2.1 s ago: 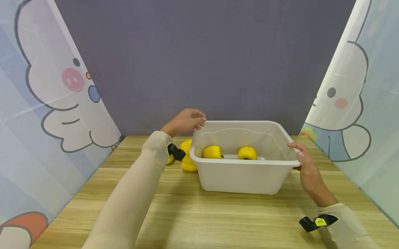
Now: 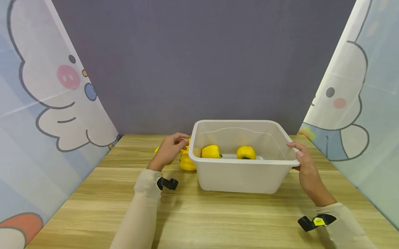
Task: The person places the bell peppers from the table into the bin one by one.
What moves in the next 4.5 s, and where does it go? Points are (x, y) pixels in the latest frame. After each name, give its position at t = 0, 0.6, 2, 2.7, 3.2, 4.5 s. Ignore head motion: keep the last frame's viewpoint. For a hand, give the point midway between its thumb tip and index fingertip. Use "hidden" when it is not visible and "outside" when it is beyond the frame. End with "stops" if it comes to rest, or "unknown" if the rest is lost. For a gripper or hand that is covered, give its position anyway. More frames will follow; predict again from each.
left hand: (187, 140) (186, 144) (191, 158) (191, 160) stops

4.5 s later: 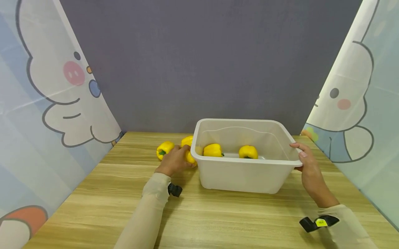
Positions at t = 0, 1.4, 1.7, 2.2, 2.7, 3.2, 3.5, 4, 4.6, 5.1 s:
yellow bell pepper: (191, 156) (190, 155) (189, 154) (187, 152) (185, 151) (184, 149) (183, 147) (180, 144) (178, 140) (178, 137)
left hand: (191, 160) (190, 156) (189, 155) (189, 150) (187, 149) (186, 146) (186, 144) (181, 140) (173, 135) (172, 133)

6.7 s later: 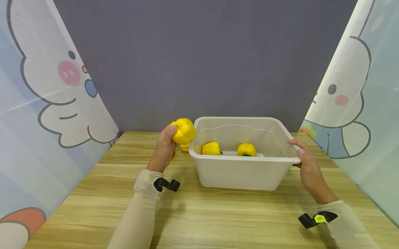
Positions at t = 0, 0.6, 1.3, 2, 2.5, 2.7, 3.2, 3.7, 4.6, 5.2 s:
yellow bell pepper: (183, 131) (188, 130) (204, 129) (210, 128) (214, 132) (216, 133) (221, 129) (225, 125) (231, 126) (234, 130)
left hand: (177, 126) (183, 124) (203, 121) (214, 123) (219, 129) (222, 130) (228, 126) (231, 121) (237, 124) (240, 127)

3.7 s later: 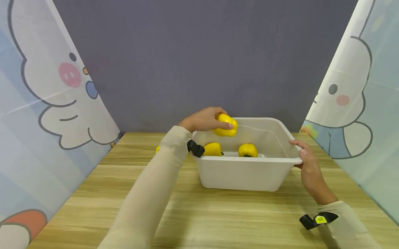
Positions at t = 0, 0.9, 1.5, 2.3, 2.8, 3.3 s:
yellow bell pepper: (226, 126) (231, 127) (234, 131) (235, 135) (234, 137) (233, 153)
left hand: (231, 122) (238, 124) (241, 127) (243, 133) (241, 134) (238, 126)

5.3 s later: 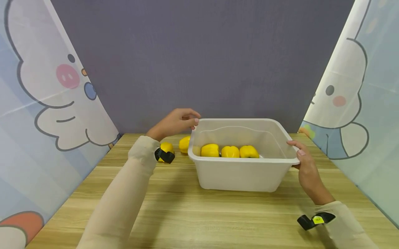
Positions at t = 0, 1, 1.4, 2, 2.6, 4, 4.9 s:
left hand: (199, 120) (186, 133) (185, 138) (183, 142) (178, 141) (166, 142) (165, 147)

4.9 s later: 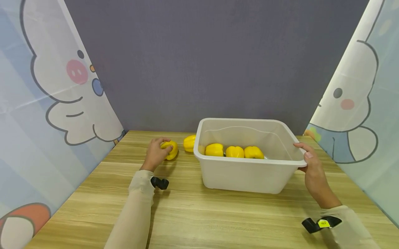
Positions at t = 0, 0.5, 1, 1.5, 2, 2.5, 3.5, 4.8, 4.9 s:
yellow bell pepper: (169, 150) (169, 150) (169, 150) (169, 150) (169, 149) (169, 149) (168, 150) (171, 141) (171, 141)
left hand: (169, 145) (167, 145) (167, 147) (167, 148) (167, 148) (167, 149) (164, 146) (166, 135) (166, 135)

